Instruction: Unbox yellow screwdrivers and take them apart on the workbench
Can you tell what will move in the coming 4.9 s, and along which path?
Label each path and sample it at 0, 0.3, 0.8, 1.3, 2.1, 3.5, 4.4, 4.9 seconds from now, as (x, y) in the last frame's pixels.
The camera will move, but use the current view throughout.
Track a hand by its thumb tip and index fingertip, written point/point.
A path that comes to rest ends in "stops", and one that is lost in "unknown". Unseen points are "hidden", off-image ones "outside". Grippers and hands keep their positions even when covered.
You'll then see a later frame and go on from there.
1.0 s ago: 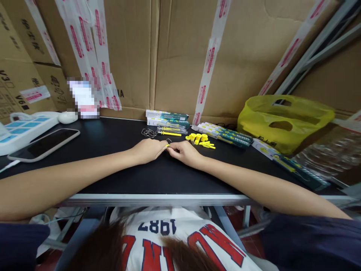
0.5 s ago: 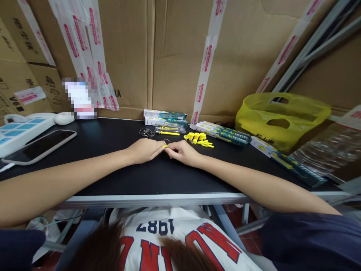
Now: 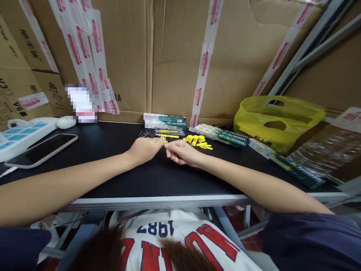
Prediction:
yellow plastic rod: (164, 143) (161, 139) (164, 152) (160, 153) (161, 153) (158, 136) (163, 142) (163, 146)
small metal hook: (166, 145) (161, 147) (181, 130) (152, 132) hidden hidden hidden hidden
yellow plastic cap: hidden hidden hidden hidden hidden (163, 136) (176, 138) (209, 128)
left hand: (157, 142)/(155, 143) (160, 141)/(156, 141) (166, 154)/(162, 155) (163, 157)/(163, 158) (163, 156)/(163, 157) (159, 138)/(158, 137) (163, 145)/(162, 144) (163, 148)/(162, 148)
right hand: (162, 148)/(169, 160) (161, 151)/(166, 164) (177, 132)/(182, 132) (153, 134)/(156, 134) (158, 133)/(163, 139) (172, 136)/(176, 139) (175, 143)/(178, 136) (208, 135)/(212, 132)

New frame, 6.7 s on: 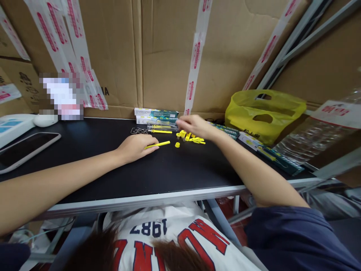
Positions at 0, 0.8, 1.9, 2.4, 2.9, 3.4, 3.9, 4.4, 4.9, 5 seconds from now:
yellow plastic rod: (158, 145) (160, 127) (158, 128) (157, 128) (157, 127) (157, 127) (161, 127) stops
left hand: (157, 147)/(156, 147) (158, 150)/(156, 152) (157, 150)/(160, 145) (147, 137)/(146, 132) (149, 143)/(150, 138) (149, 141)/(154, 138) stops
right hand: (177, 123)/(181, 130) (167, 128)/(169, 128) (164, 138)/(164, 136) (163, 131)/(163, 131) (162, 130)/(162, 130) (161, 130)/(162, 129) (170, 121)/(170, 122) (183, 115)/(182, 117) (164, 115)/(162, 109) (165, 116)/(162, 110)

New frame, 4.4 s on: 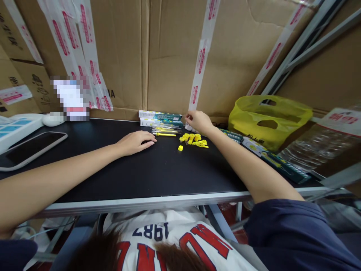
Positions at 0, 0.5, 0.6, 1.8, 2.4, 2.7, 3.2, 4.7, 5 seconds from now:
green and white product box: (161, 115) (160, 115) (160, 115) (158, 143) (161, 140) (160, 141) (159, 142) (156, 143) (171, 122)
left hand: (154, 143)/(156, 142) (153, 142)/(156, 140) (153, 142)/(156, 140) (161, 150)/(158, 137) (160, 148)/(159, 135) (160, 148)/(158, 135) (160, 149)/(158, 137) (158, 149)/(157, 138) (146, 117)/(147, 117)
right hand: (186, 119)/(186, 120) (168, 118)/(166, 112) (168, 119)/(166, 113) (189, 149)/(184, 138) (195, 140)/(188, 133) (194, 142)/(188, 135) (197, 143)/(194, 135) (176, 148)/(181, 139) (190, 129)/(193, 122)

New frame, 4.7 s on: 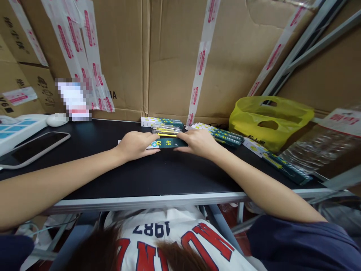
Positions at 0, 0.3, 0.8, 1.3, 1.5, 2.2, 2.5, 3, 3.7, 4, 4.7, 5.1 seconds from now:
green and white product box: (156, 143) (171, 122) (176, 124) (174, 127) (174, 133) (173, 126) (174, 125) (168, 121) (175, 123) (177, 126) (174, 126) (170, 135)
left hand: (158, 149)/(158, 138) (146, 117)/(147, 117) (149, 124)/(151, 119) (152, 132)/(154, 120) (153, 133)/(156, 124) (151, 127)/(154, 119) (149, 127)/(155, 117) (144, 120)/(144, 101) (149, 122)/(154, 112) (154, 127)/(158, 117) (152, 129)/(157, 120) (145, 132)/(151, 126)
right hand: (176, 148)/(181, 139) (190, 129)/(193, 122) (193, 130)/(197, 122) (195, 126)/(199, 119) (198, 119)/(201, 124) (192, 120)/(196, 133) (196, 114)/(197, 128) (185, 129)/(186, 127) (190, 132)/(192, 123) (191, 130)/(192, 122) (191, 128)/(191, 121) (188, 145)/(191, 134)

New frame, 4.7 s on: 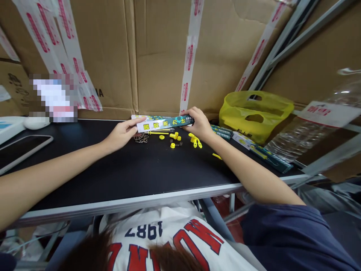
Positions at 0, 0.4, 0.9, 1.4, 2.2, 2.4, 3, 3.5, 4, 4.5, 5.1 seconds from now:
green and white product box: (165, 123) (161, 133) (144, 156) (157, 154) (159, 129) (157, 130) (157, 130) (156, 129) (159, 129) (165, 124) (163, 127)
left hand: (142, 128)/(147, 119) (135, 131)/(141, 125) (116, 144)/(118, 141) (117, 151)/(123, 153) (135, 137)/(142, 132) (135, 142)/(143, 138) (137, 135)/(142, 134) (135, 133)/(141, 134) (137, 135)/(142, 135) (138, 141)/(134, 139) (138, 141)/(132, 140)
right hand: (182, 125)/(181, 118) (179, 142)/(182, 131) (169, 171)/(172, 160) (182, 166)/(183, 155) (179, 133)/(176, 125) (178, 134)/(175, 125) (178, 134)/(175, 124) (177, 133)/(175, 124) (179, 133)/(176, 124) (183, 130)/(183, 123) (182, 132)/(181, 123)

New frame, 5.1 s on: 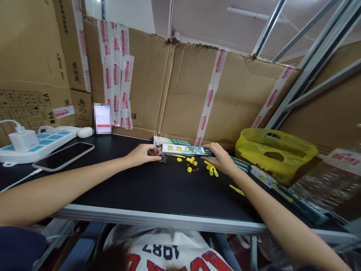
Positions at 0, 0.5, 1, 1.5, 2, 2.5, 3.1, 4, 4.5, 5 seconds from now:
green and white product box: (186, 151) (196, 150) (195, 151) (205, 143) (224, 141) (226, 150) (233, 154) stops
yellow screwdriver with clear barrel: hidden (164, 155) (163, 156) (165, 144) (172, 143) (175, 152) (177, 157) (174, 154) (177, 155) (177, 154)
left hand: (162, 159)/(156, 157) (159, 162)/(151, 162) (161, 161)/(156, 156) (158, 145)/(159, 149) (156, 141)/(157, 148) (159, 147)/(159, 154) (161, 150)/(160, 157) (166, 155)/(165, 154) (164, 154)/(163, 160) (163, 152)/(162, 158)
right hand: (201, 157)/(200, 149) (210, 152)/(208, 144) (209, 153)/(208, 145) (219, 148)/(218, 139) (234, 152)/(237, 148) (238, 158)/(241, 156) (210, 146)/(205, 146) (194, 147)/(194, 150) (194, 150)/(193, 148) (193, 148)/(195, 160)

